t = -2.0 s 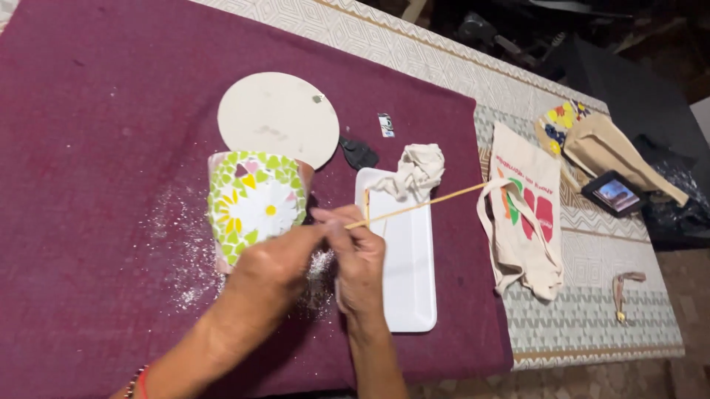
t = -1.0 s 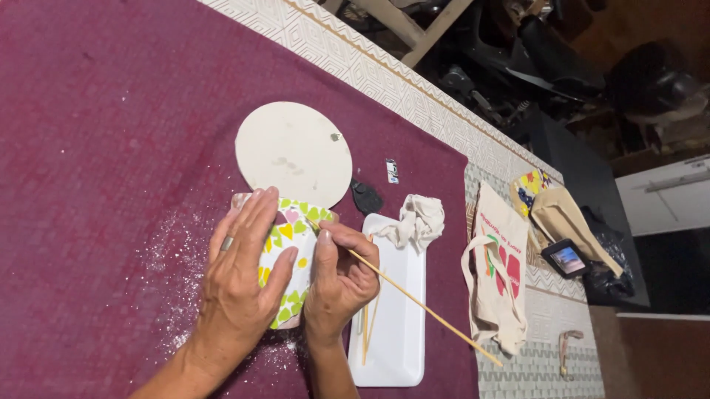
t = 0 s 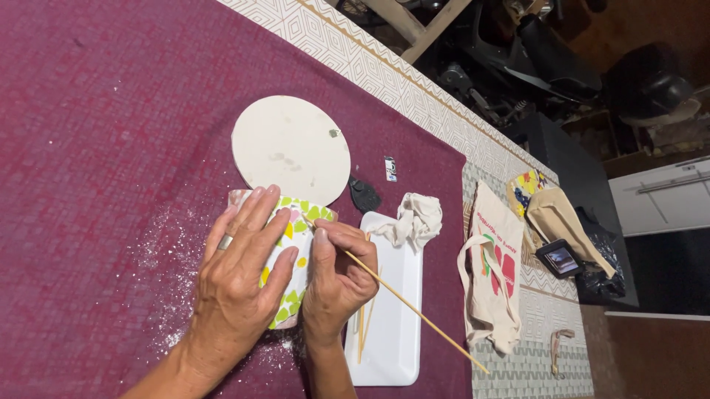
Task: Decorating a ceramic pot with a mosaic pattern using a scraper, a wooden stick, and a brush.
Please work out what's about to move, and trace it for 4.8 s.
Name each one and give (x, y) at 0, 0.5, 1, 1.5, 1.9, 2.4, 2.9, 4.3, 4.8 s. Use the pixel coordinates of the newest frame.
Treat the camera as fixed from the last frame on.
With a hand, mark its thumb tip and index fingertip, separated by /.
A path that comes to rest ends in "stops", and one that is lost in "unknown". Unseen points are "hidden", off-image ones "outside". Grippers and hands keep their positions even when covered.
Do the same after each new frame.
long wooden skewer: (397, 295) (387, 298) (386, 305) (405, 285) (410, 281) (403, 271) (409, 272) (407, 274) (404, 276)
right hand: (324, 231)/(328, 238) (314, 231)/(320, 235) (317, 230)/(322, 234) (333, 230)/(339, 237) (338, 235)/(345, 244) (334, 235)/(344, 244) (339, 233)/(350, 244) (345, 234)/(356, 242) (342, 235)/(350, 245)

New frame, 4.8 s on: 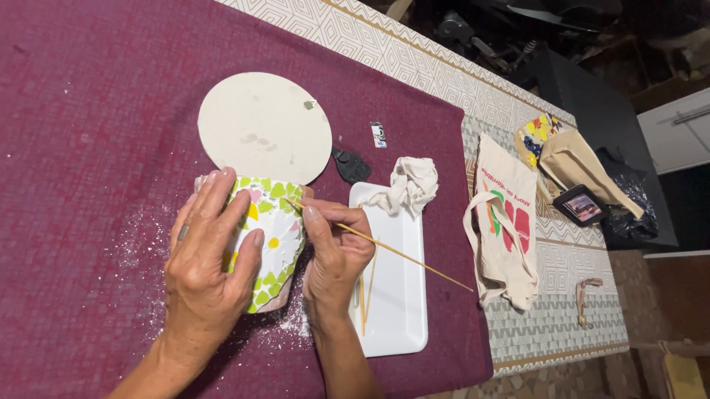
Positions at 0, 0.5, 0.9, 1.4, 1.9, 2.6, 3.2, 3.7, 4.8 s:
long wooden skewer: (379, 244) (384, 242) (381, 243) (383, 242) (382, 243) (387, 248) (387, 250) (402, 244) (371, 324)
left hand: (257, 229)/(246, 192) (254, 228)/(246, 194) (254, 229)/(246, 194) (253, 228)/(245, 194) (253, 228)/(245, 194) (252, 228)/(244, 194) (253, 228)/(245, 193) (256, 232)/(250, 191) (287, 335)/(282, 323)
right hand: (307, 209)/(317, 218) (314, 210)/(325, 218) (319, 206)/(331, 214) (324, 204)/(334, 211) (321, 203)/(332, 212) (324, 209)/(335, 216) (327, 211)/(334, 223) (339, 211)/(348, 210) (302, 274)/(319, 287)

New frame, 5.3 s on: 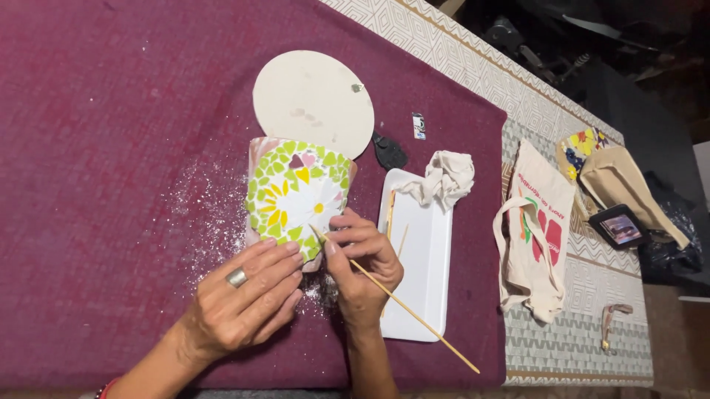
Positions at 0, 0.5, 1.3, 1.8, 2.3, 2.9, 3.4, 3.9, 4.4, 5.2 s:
long wooden skewer: (395, 298) (405, 287) (410, 276) (413, 275) (417, 276) (413, 268) (411, 283) (410, 277) (405, 284) (402, 287)
left hand: (303, 293)/(302, 277) (317, 297)/(318, 282) (316, 295)/(319, 281) (320, 293)/(320, 282) stops
right hand: (330, 242)/(343, 256) (342, 218)/(354, 233) (342, 204)/(351, 221) (341, 205)/(354, 222) (341, 205)/(353, 222) (339, 203)/(352, 220) (339, 207)/(352, 226) (339, 205)/(349, 221) stops

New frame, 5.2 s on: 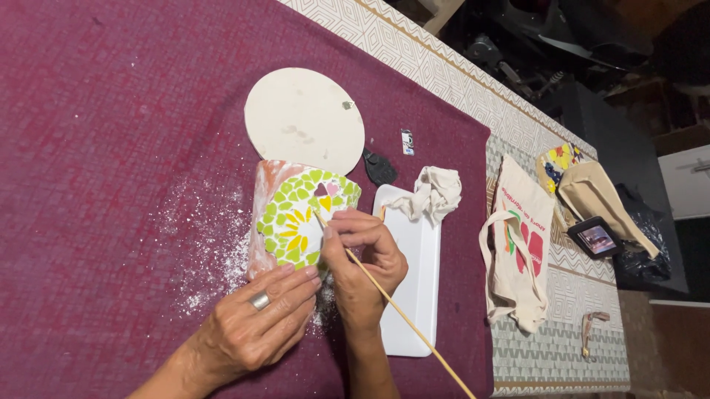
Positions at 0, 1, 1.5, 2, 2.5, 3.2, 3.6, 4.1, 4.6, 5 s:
long wooden skewer: (396, 307) (410, 316) (393, 308) (393, 307) (386, 303) (378, 292) (389, 304) (392, 298) (413, 287) (405, 278)
right hand: (330, 228)/(340, 245) (326, 244)/(340, 265) (325, 234)/(337, 249) (323, 228)/(332, 243) (315, 226)/(323, 245) (305, 212)/(313, 226) (310, 227)/(319, 243) (303, 238)/(318, 255) (305, 239)/(323, 254) (302, 233)/(316, 246)

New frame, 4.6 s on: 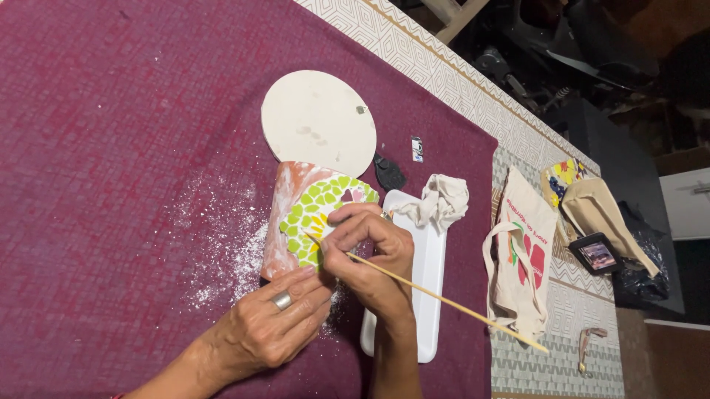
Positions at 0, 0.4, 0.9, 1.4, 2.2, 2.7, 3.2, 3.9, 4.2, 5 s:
long wooden skewer: (427, 293) (419, 284) (423, 298) (438, 288) (449, 278) (451, 279) (453, 286) (441, 287) (438, 280) (434, 287)
left hand: (326, 313)/(329, 303) (327, 311)/(329, 301) (330, 315)/(335, 303) (338, 314)/(347, 303) stops
right hand: (322, 240)/(340, 255) (319, 234)/(333, 247) (328, 240)/(344, 255) (345, 238)/(360, 254) (354, 240)/(372, 254) (354, 240)/(374, 254) (350, 242)/(371, 259) (340, 242)/(354, 257) (342, 236)/(357, 250) (347, 238)/(364, 252)

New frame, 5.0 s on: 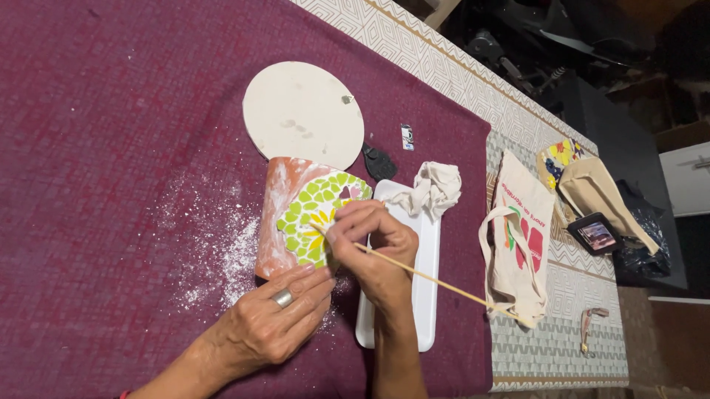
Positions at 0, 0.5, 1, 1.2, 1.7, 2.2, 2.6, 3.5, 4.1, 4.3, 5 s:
long wooden skewer: (422, 275) (424, 278) (424, 278) (424, 274) (428, 276) (429, 271) (433, 270) (439, 189) (450, 184) (448, 183) (444, 182)
left hand: (322, 309)/(331, 297) (322, 311)/(328, 299) (324, 308)/(329, 298) (327, 307)/(329, 299) (324, 310)/(329, 300) (326, 308)/(330, 300) (322, 308)/(331, 292) (345, 292)/(351, 270) stops
right hand: (331, 231)/(349, 243) (335, 230)/(352, 244) (342, 233)/(360, 250) (344, 228)/(364, 248) (342, 235)/(362, 251) (340, 230)/(357, 244) (342, 229)/(362, 245) (369, 209)/(376, 194) (367, 210)/(380, 202) (365, 209)/(378, 202) (361, 211)/(368, 197)

